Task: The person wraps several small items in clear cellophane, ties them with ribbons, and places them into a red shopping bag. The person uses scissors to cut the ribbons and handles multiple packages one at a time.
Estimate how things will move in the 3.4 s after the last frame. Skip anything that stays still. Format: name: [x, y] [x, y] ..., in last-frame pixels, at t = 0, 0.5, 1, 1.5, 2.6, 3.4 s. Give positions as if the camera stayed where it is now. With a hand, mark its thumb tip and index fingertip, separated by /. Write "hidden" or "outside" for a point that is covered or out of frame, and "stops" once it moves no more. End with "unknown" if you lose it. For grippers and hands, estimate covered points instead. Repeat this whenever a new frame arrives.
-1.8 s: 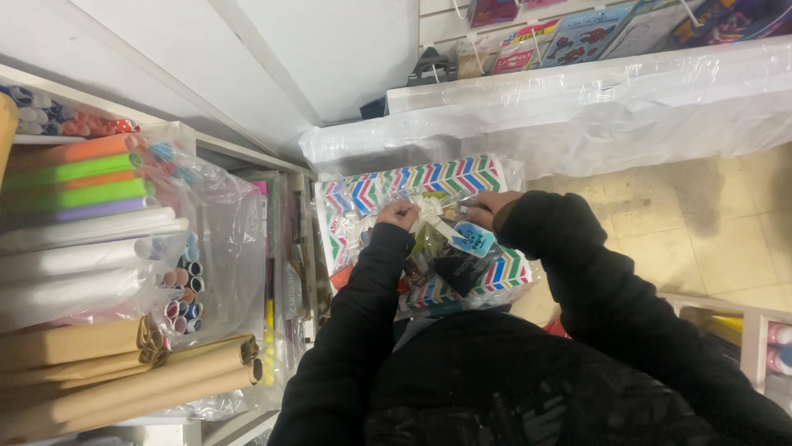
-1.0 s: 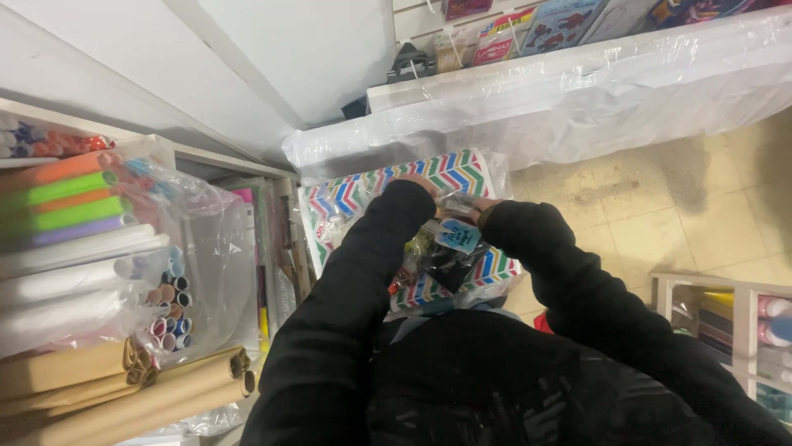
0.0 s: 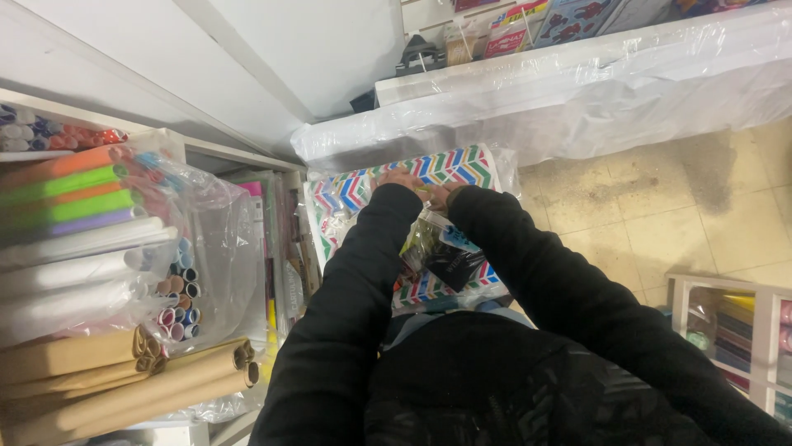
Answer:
black gift in cellophane with white bow: [448, 254] [446, 252] [453, 243] [452, 242] [457, 260] [509, 325]
left hand: [430, 196]/[424, 186] [430, 194]/[426, 187] [421, 191]/[415, 188] [400, 172]/[393, 161] [449, 275]/[442, 260] [494, 333]/[492, 308]
right hand: [432, 187]/[437, 195] [429, 184]/[433, 197] [517, 242]/[531, 259] [482, 219]/[492, 211] [503, 234]/[510, 227] [551, 355]/[549, 339]

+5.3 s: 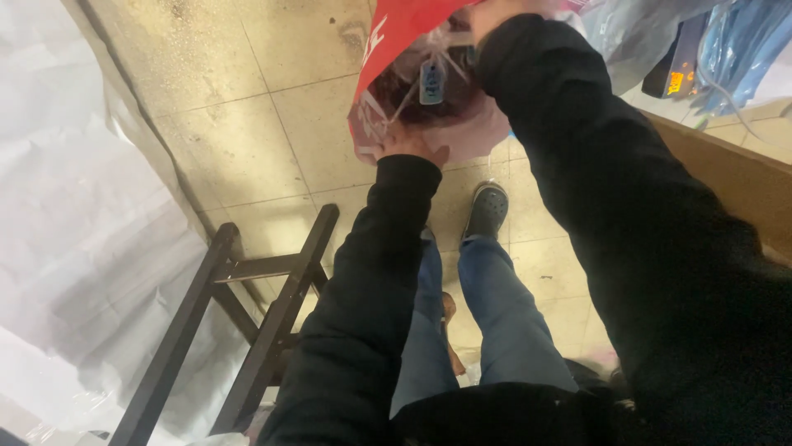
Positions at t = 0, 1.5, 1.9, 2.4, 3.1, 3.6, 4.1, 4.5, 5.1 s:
black gift in cellophane with white bow: [427, 89] [415, 103] [415, 103] [415, 103] hidden hidden hidden hidden hidden
orange gift in cellophane with white bow: hidden [513, 193] [413, 369] outside outside outside outside outside outside
blue-handled scissors: hidden hidden [491, 380] outside hidden hidden hidden hidden outside
left hand: [447, 154]/[414, 120] [440, 301]/[428, 277] [459, 412]/[443, 365] outside outside outside outside outside outside

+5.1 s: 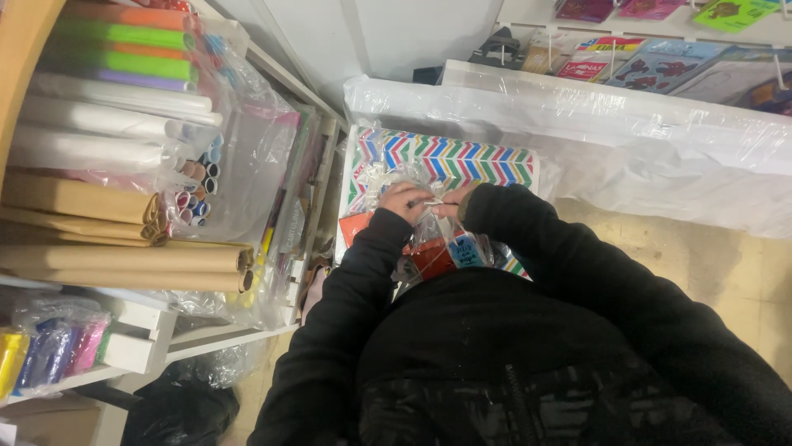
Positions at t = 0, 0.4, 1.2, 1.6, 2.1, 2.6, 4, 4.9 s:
blue-handled scissors: [436, 203] hidden hidden [436, 203] [435, 202] hidden [508, 206] [467, 196]
left hand: [426, 203]/[429, 194] [422, 206]/[427, 197] [418, 215]/[417, 206] [422, 211]/[432, 200] [427, 209]/[433, 198] [425, 202]/[425, 195] [454, 196]/[454, 191] [447, 204]/[443, 203]
right hand: [434, 211]/[445, 212] [442, 212]/[453, 213] [423, 201]/[440, 218] [432, 212]/[447, 212] [432, 210]/[448, 216] [455, 243]/[469, 242] [504, 213]/[512, 219] [453, 200]/[459, 206]

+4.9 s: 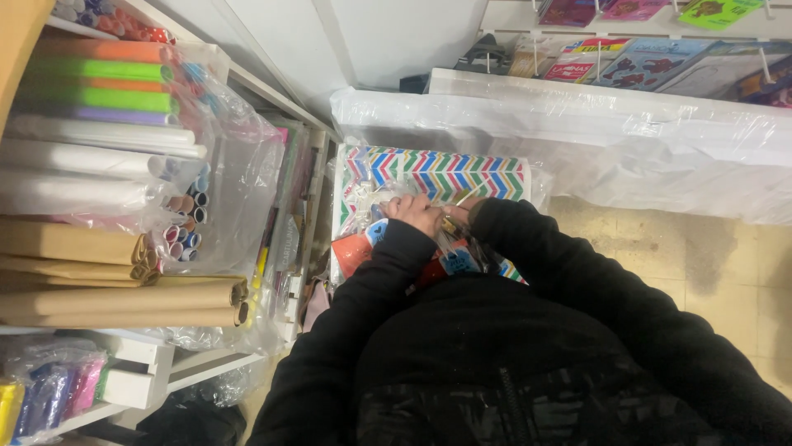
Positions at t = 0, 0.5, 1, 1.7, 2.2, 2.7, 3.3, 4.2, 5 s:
orange gift in cellophane with white bow: [441, 259] [441, 258] [440, 255] [431, 254] [436, 258] [448, 255] [540, 368] [578, 412] [554, 387]
blue-handled scissors: [460, 206] [450, 224] [637, 231] [484, 227] hidden hidden hidden hidden hidden
red shopping bag: hidden hidden hidden hidden hidden [586, 390] [586, 390] [586, 396] [556, 379]
left hand: [441, 217]/[436, 216] [436, 213]/[433, 211] [434, 214]/[432, 210] [399, 231]/[391, 232] [420, 280]/[409, 268] [449, 273]/[436, 249] [544, 376]/[554, 348] [565, 414]/[577, 404] [570, 406]/[566, 417]
right hand: [447, 210]/[453, 215] [445, 215]/[444, 220] [653, 210]/[646, 225] [470, 247]/[486, 231] [467, 258]/[494, 223] [485, 262]/[494, 245] [569, 401]/[573, 378] [563, 427]/[573, 422] [575, 408]/[583, 406]

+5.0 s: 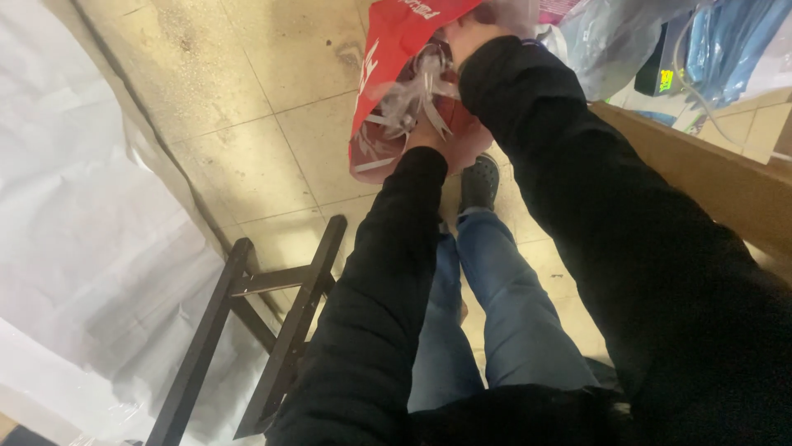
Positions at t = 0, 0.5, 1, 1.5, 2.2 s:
orange gift in cellophane with white bow: [427, 114] [439, 102] stops
dark gift in cellophane with blue tag: hidden hidden hidden outside [575, 167]
blue-handled scissors: hidden [533, 46] [561, 52] [589, 59] [615, 264]
left hand: [448, 94]/[475, 88] [443, 154]/[440, 157] [475, 155]/[473, 143] [458, 189]/[456, 179] [502, 263]/[477, 219]
right hand: [459, 52]/[453, 27] [512, 53]/[519, 44] outside outside [628, 205]/[595, 181]

